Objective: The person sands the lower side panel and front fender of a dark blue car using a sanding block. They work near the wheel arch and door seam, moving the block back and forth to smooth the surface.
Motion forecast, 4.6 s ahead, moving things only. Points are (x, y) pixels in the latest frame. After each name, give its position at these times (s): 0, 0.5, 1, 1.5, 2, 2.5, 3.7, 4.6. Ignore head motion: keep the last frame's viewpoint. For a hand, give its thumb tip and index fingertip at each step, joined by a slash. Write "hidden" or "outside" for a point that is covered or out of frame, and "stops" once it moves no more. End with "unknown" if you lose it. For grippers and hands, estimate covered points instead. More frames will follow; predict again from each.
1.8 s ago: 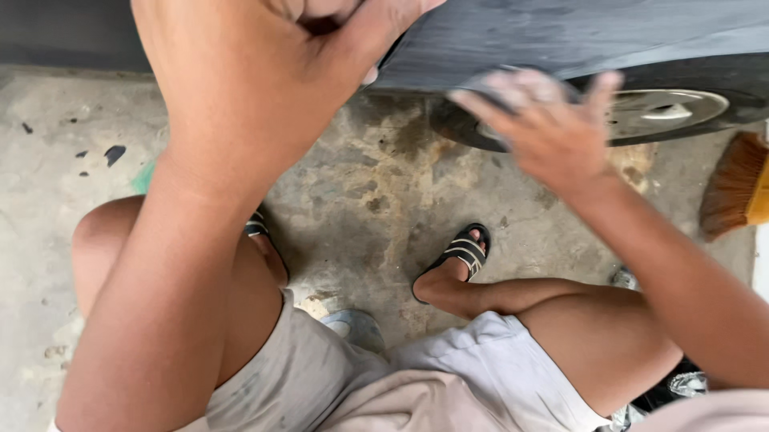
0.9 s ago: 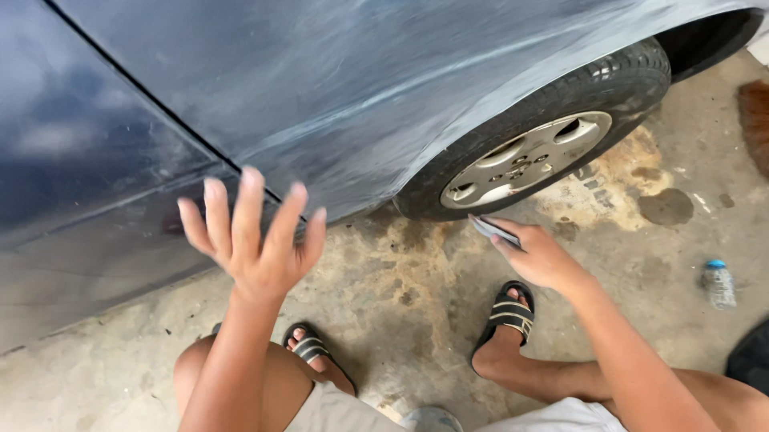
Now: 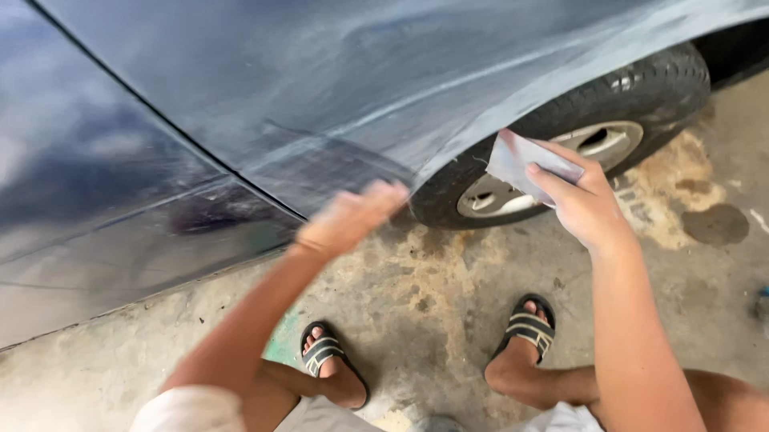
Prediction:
folded grey sandpaper: (529, 167) (594, 141) (495, 211) (383, 239) (373, 222) (388, 222) (365, 218) (370, 218)
left hand: (381, 217)/(386, 183) (388, 157)/(344, 99) (418, 305)/(425, 284) (369, 241)/(367, 239) (366, 232)/(357, 214) (373, 235)/(397, 210) (319, 217)/(384, 199) (332, 217)/(386, 201)
right hand: (533, 165)/(525, 144) (604, 143)/(592, 104) (498, 213)/(485, 195) (393, 210)/(395, 213) (395, 210)/(390, 223) (405, 201)/(397, 215) (480, 199)/(469, 199) (459, 195)/(440, 183)

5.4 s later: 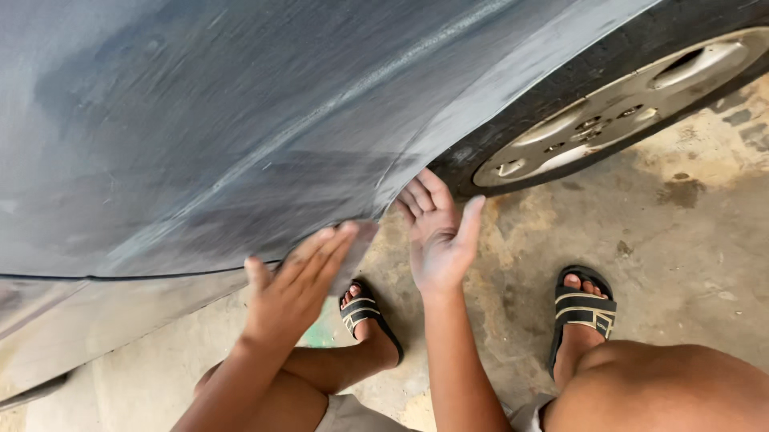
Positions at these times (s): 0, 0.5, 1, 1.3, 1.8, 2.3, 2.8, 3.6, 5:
folded grey sandpaper: (351, 254) (397, 237) (451, 185) (380, 237) (432, 218) (407, 230) (337, 267) (396, 243) (337, 271)
left hand: (318, 264)/(366, 231) (341, 246)/(393, 214) (413, 199)/(458, 171) (365, 248)/(379, 220) (406, 220)/(428, 191) (351, 242)/(407, 213) (297, 269)/(361, 245) (357, 258)/(402, 226) (317, 279)/(353, 250)
right hand: (493, 207)/(421, 170) (496, 206)/(427, 169) (497, 202)/(454, 168) (494, 200)/(439, 167) (494, 200)/(441, 172) (489, 202)/(429, 177) (487, 206)/(430, 177) (497, 203)/(437, 172) (515, 201)/(458, 178)

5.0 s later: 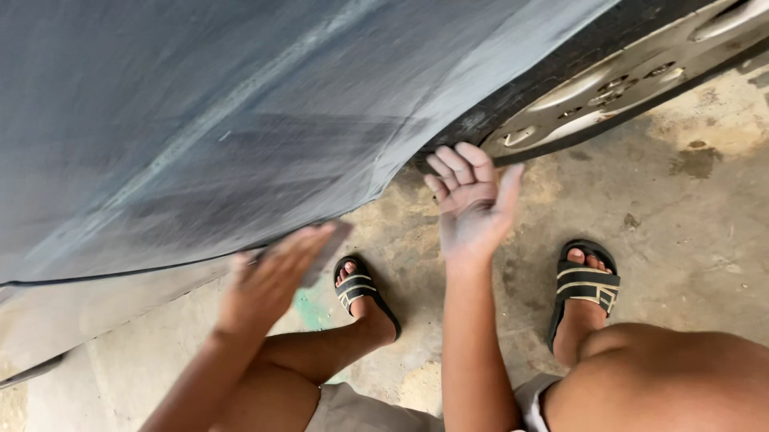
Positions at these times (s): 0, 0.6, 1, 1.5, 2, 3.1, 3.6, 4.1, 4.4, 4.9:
folded grey sandpaper: (324, 252) (370, 230) (357, 233) (390, 220) (427, 190) (366, 226) (408, 200) (453, 170) (409, 209) (464, 175)
left hand: (302, 262)/(341, 229) (345, 243)/(380, 208) (328, 241)/(368, 206) (349, 232)/(393, 194) (387, 215)/(429, 175) (331, 236)/(376, 194) (367, 220)/(413, 178) (407, 195)/(460, 148) (359, 224)/(412, 174) (408, 190)/(476, 144)
right hand: (523, 171)/(459, 145) (503, 172)/(438, 147) (505, 168)/(438, 143) (504, 171)/(439, 144) (519, 172)/(452, 140) (583, 170)/(509, 126) (537, 176)/(461, 136) (539, 183)/(464, 142) (540, 180)/(456, 138) (538, 185)/(471, 154)

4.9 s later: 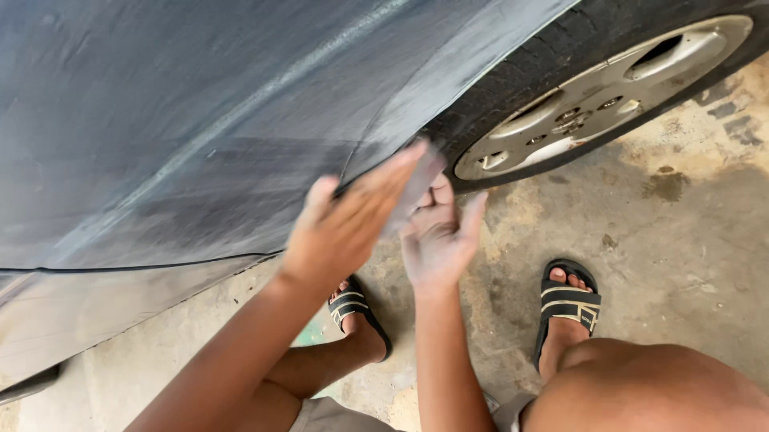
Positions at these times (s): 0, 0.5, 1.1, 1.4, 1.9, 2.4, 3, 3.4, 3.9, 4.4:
folded grey sandpaper: (415, 186) (263, 322) (264, 295) (250, 315) (238, 334) (241, 281) (78, 293) (178, 262) (120, 298) (104, 309)
left hand: (369, 200)/(421, 159) (264, 338)/(246, 286) (267, 321)/(236, 278) (265, 366)/(218, 329) (200, 309)/(206, 296) (148, 279)/(173, 268) (12, 324)/(46, 318) (123, 324)/(140, 303) (72, 331)/(124, 343) (118, 320)/(154, 334)
right hand: (483, 195)/(424, 169) (394, 200)/(367, 175) (243, 344)/(284, 272) (231, 312)/(258, 238) (218, 335)/(229, 272) (266, 251)/(278, 223) (79, 249)/(111, 207) (190, 195)/(246, 189) (109, 224)/(162, 259) outside

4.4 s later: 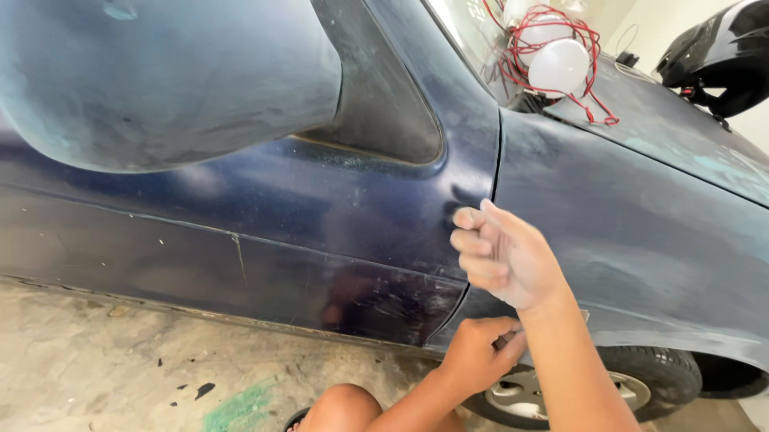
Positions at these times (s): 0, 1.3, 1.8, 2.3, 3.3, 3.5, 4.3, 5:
folded grey sandpaper: (555, 330) (506, 323) (506, 326) (538, 304) (458, 362) (433, 362) (363, 381) (346, 346)
left hand: (529, 335)/(507, 351) (504, 327)/(494, 332) (505, 329)/(493, 334) (484, 332)/(481, 332) (459, 342)/(453, 334) (424, 351)/(417, 348) (347, 374)/(337, 379) (330, 344)/(321, 354)
right hand: (504, 214)/(479, 233) (511, 127)/(451, 171) (503, 153)/(445, 197) (446, 206)/(410, 249) (374, 301)/(382, 313) (420, 309)/(414, 320) (393, 393)/(395, 370) (349, 397)/(359, 382)

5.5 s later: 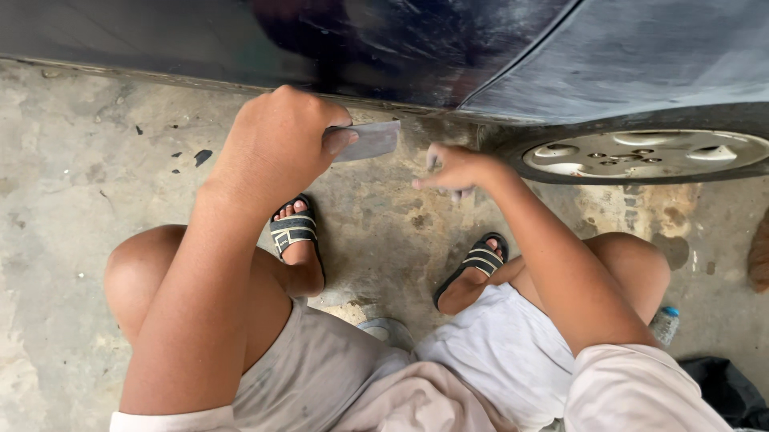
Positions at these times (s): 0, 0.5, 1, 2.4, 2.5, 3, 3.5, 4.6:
folded grey sandpaper: (364, 140) (382, 146) (387, 156) (385, 164) (391, 160) (485, 143) (659, 118) hidden
left hand: (345, 133)/(313, 149) (360, 139)/(341, 149) (368, 157)/(368, 153) (365, 163)/(363, 159) (372, 161)/(369, 156) (475, 135)/(468, 127) (613, 130)/(622, 109) (686, 127)/(694, 120)
right hand: (420, 173)/(436, 163) (433, 196)/(446, 185) (428, 178)/(441, 152) (460, 149)/(473, 121) (457, 148)/(472, 120) (499, 141)/(503, 131) (690, 99)/(686, 102) unknown

